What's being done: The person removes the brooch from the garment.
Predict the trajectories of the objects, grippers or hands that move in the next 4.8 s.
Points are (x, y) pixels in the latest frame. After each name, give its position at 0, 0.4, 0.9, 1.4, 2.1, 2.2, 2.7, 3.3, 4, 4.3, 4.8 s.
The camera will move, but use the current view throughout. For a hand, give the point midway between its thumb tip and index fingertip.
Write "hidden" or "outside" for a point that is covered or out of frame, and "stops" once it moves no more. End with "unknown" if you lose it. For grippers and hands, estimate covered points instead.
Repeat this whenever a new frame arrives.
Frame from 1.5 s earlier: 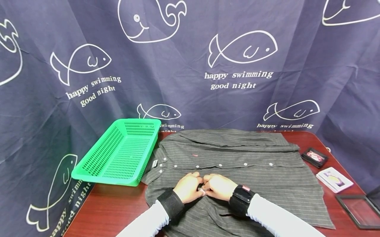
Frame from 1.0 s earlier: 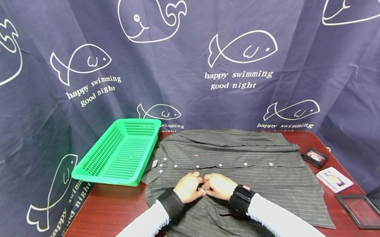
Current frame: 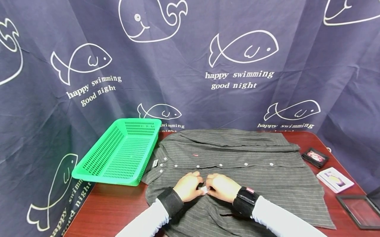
round red brooch: (204, 189) (203, 189) (203, 189) (202, 188) (202, 185) stops
left hand: (207, 189) (207, 189) (207, 189) (207, 189) (205, 187) (204, 186) (202, 183) (201, 182) (204, 183) (205, 183) (204, 186)
right hand: (212, 192) (212, 193) (212, 192) (212, 191) (211, 187) (211, 187) (211, 184) stops

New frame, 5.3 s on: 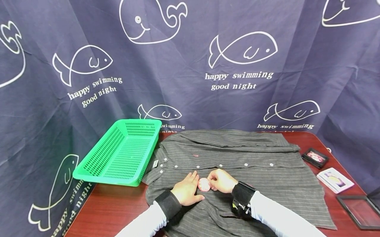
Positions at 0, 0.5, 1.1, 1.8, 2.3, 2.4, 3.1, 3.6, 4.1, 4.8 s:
round red brooch: (204, 184) (205, 186) (206, 189) (209, 173) (215, 161) (217, 160) (223, 152) (224, 153) (223, 154) (217, 155)
right hand: (214, 185) (214, 187) (214, 189) (218, 174) (224, 162) (225, 160) (231, 153) (233, 155) (230, 155) (225, 156)

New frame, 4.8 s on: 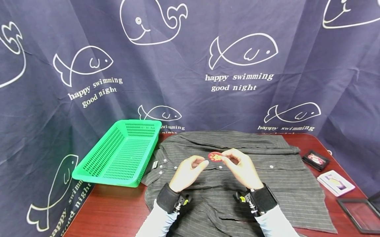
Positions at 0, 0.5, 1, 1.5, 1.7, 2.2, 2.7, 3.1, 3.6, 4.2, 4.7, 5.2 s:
round red brooch: (216, 157) (211, 161) (210, 162) (208, 163) (207, 163) (206, 163) (208, 161) (210, 161) stops
right hand: (225, 158) (220, 163) (218, 164) (217, 166) (216, 167) (216, 167) (221, 158) (217, 157) (213, 161) stops

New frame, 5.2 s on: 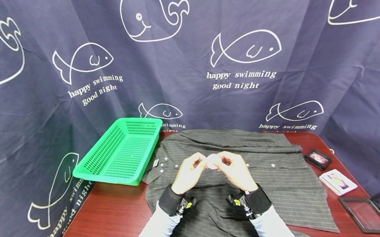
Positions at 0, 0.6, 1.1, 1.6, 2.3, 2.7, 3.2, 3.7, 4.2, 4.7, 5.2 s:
round red brooch: (214, 161) (214, 161) (213, 162) (213, 162) (212, 161) (210, 161) (211, 161) (211, 162) (213, 161) (223, 156) (243, 152)
left hand: (212, 164) (212, 164) (212, 164) (211, 164) (210, 163) (208, 163) (209, 163) (210, 164) (211, 164) (209, 162) (201, 160)
right hand: (216, 162) (217, 163) (216, 163) (217, 162) (224, 157) (222, 162) (220, 164) (221, 166) (223, 165) (232, 159) (252, 156)

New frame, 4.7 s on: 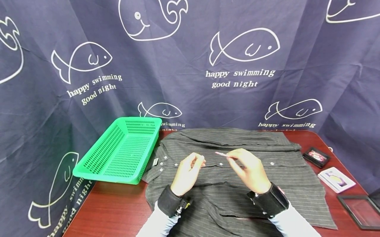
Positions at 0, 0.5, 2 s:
round red brooch: (222, 154) (242, 151) (306, 171)
left hand: (208, 161) (200, 158) (197, 182)
right hand: (231, 157) (251, 155) (312, 174)

